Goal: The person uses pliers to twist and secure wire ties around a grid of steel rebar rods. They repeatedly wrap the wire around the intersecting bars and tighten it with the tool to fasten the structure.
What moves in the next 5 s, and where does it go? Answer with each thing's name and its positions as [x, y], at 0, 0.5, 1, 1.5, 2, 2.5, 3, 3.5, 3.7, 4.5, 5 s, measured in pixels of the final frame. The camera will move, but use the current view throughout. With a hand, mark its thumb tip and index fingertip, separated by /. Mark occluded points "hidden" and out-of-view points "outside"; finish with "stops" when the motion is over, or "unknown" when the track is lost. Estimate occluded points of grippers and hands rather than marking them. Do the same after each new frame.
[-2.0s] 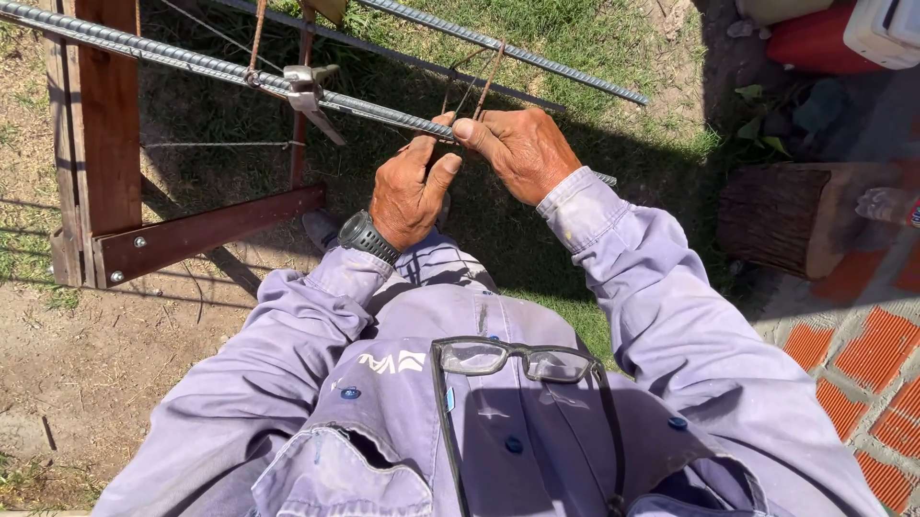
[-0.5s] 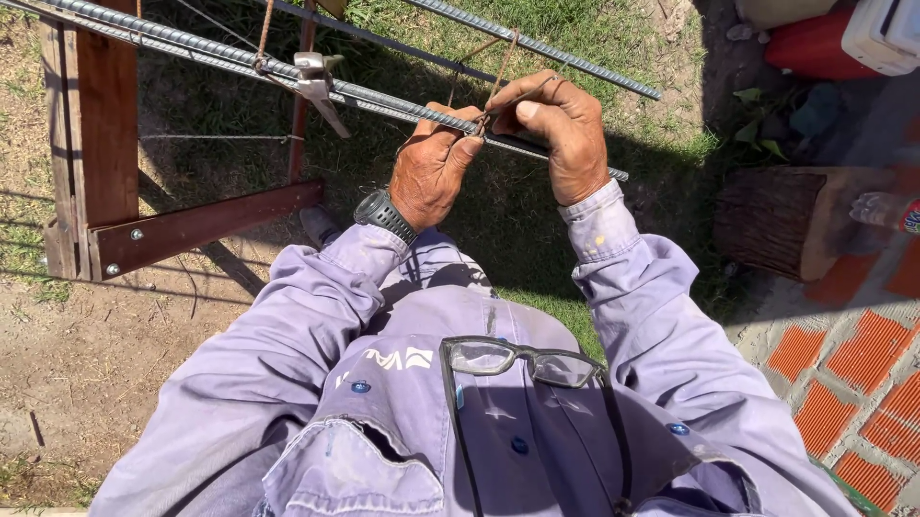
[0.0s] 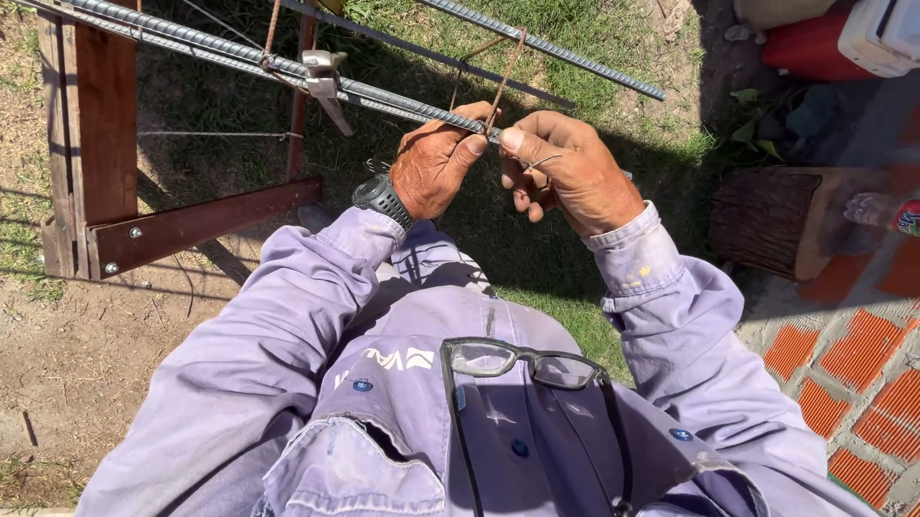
bundle of thin tie wire: [431, 144] [437, 151] [431, 153] [417, 153] [366, 176] [364, 181] [347, 191] [452, 166] [448, 169] [463, 182] [430, 225]
left hand: [479, 135]/[494, 111] [474, 136]/[489, 116] [477, 145]/[491, 116] [490, 134]/[485, 120] [486, 131]/[486, 112] [487, 131]/[487, 112] [486, 136]/[482, 109] [450, 172]/[442, 128] [446, 180]/[436, 134] [462, 193]/[432, 146] [477, 177]/[455, 176]
right hand: [504, 132]/[508, 150] [480, 190]/[504, 209] [497, 154]/[503, 156] [505, 218]/[513, 196] [498, 113]/[508, 140] [518, 90]/[515, 91] [479, 136]/[493, 121] [467, 142]/[493, 146] [461, 140]/[496, 147] [468, 135]/[494, 142] [473, 131]/[493, 142]

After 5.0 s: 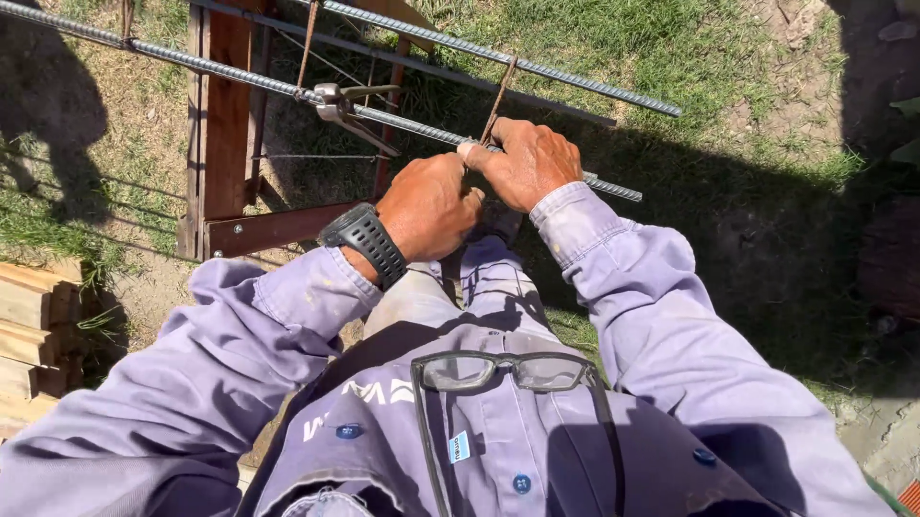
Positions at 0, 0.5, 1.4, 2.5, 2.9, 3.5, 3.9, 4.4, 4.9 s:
steel end-cutting pliers: [349, 115] [349, 115] [539, 354] [470, 249] [457, 259] [445, 260] [454, 245] [479, 215] [438, 254]
bundle of thin tie wire: [426, 235] [385, 275] [372, 258] [372, 254] [368, 244] [409, 285] [420, 274] [472, 199] [391, 298]
left hand: [477, 194]/[461, 193] [451, 186]/[478, 171] [439, 190]/[473, 177] [452, 191]/[473, 176] [453, 189]/[469, 178] [489, 217]/[467, 217] [489, 209]/[490, 202] [500, 226]/[478, 234] [460, 240]/[436, 257]
right hand: [466, 150]/[496, 161] [470, 148]/[503, 155] [393, 292]/[489, 218] [441, 249]/[453, 238] [399, 303]/[395, 308] [389, 322]/[445, 304] [403, 298]/[417, 307] [431, 286]/[452, 274] [390, 307]/[384, 322]

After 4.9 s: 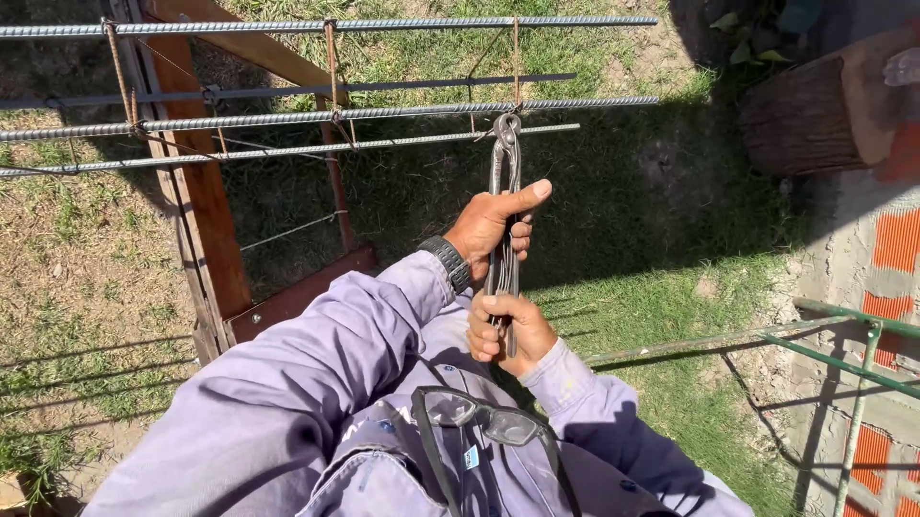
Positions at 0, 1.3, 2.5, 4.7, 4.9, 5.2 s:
steel end-cutting pliers: [503, 230] [493, 230] [503, 253] [814, 284] [833, 255] [906, 223]
bundle of thin tie wire: [502, 273] hidden [492, 288] hidden [813, 263] [804, 206]
left hand: [550, 187]/[526, 217] [531, 207]/[514, 234] [512, 233]/[502, 245] unknown
right hand: [484, 296]/[481, 314] [455, 317]/[462, 314] [478, 338]/[509, 332] [815, 290]/[804, 296] [830, 257]/[818, 267] [900, 191]/[870, 206]

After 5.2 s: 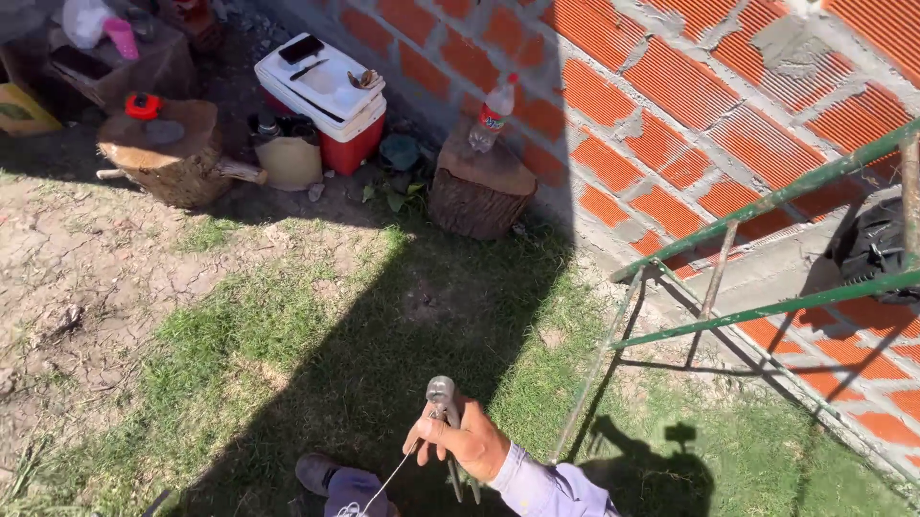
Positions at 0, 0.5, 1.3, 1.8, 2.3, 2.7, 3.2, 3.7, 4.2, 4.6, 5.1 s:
steel end-cutting pliers: [451, 428] [371, 290] [40, 208] outside outside outside outside outside outside outside outside
bundle of thin tie wire: [371, 497] [276, 413] [113, 383] [25, 413] outside outside [72, 429] outside outside outside outside
left hand: [370, 458]/[360, 491] [225, 446]/[272, 440] [124, 427]/[163, 399] [97, 433]/[93, 411] outside outside [64, 434]/[68, 444] outside outside outside outside
right hand: [416, 421]/[419, 438] [343, 276]/[357, 281] outside/[4, 199] outside outside outside outside outside outside outside outside

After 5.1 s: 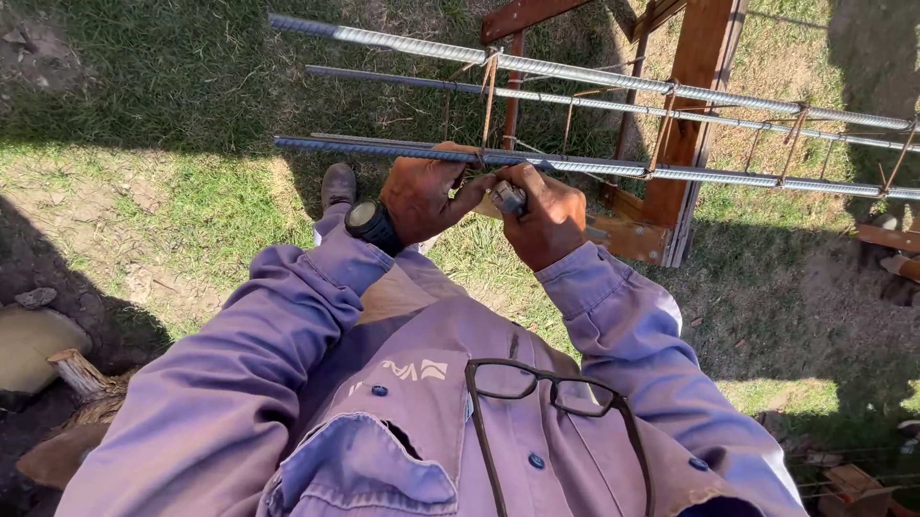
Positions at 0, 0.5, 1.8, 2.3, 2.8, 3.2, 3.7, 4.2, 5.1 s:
steel end-cutting pliers: [513, 201] [560, 223] [535, 223] [510, 161] [494, 144] [494, 138] [530, 216] [506, 314] [482, 287]
bundle of thin tie wire: [467, 175] [482, 163] [474, 160] [456, 197] [384, 249] [314, 299] [368, 328] [353, 319] [351, 329]
left hand: [491, 175]/[484, 157] [488, 158]/[475, 158] [482, 163]/[482, 159] [472, 191]/[462, 160] [457, 183]/[439, 172] [472, 170]/[465, 180] [465, 181]/[489, 174] [460, 177]/[484, 173] [464, 173]/[474, 169]
right hand: [499, 188]/[498, 179] [499, 179]/[491, 158] [482, 157]/[490, 145] [470, 154]/[493, 148] [454, 144]/[473, 141] [456, 146]/[472, 141] [488, 146]/[496, 131] [491, 338]/[483, 316] [468, 309]/[474, 278]

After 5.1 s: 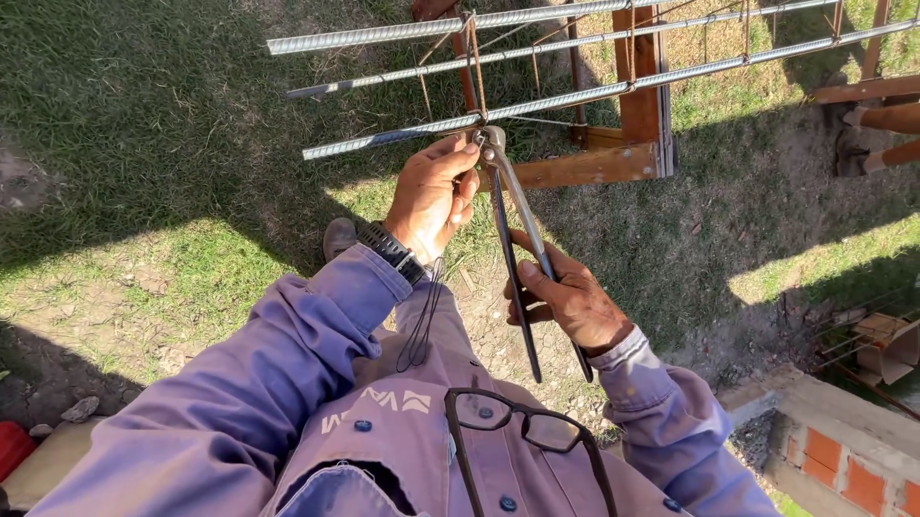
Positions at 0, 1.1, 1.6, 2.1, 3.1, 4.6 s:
steel end-cutting pliers: [523, 244] [506, 250] [484, 187] [507, 254] [508, 252] [619, 268]
bundle of thin tie wire: [423, 319] [501, 243] [483, 175] hidden hidden [563, 348]
left hand: [477, 149]/[482, 144] [521, 155]/[515, 188] [540, 195]/[503, 169] [528, 188]/[511, 220] [536, 205]/[510, 226] [579, 330]/[577, 328]
right hand: [520, 265]/[512, 240] [504, 310]/[483, 304] [483, 236]/[494, 242] [512, 318]/[490, 315] [498, 328]/[489, 325] [635, 335]/[636, 356]

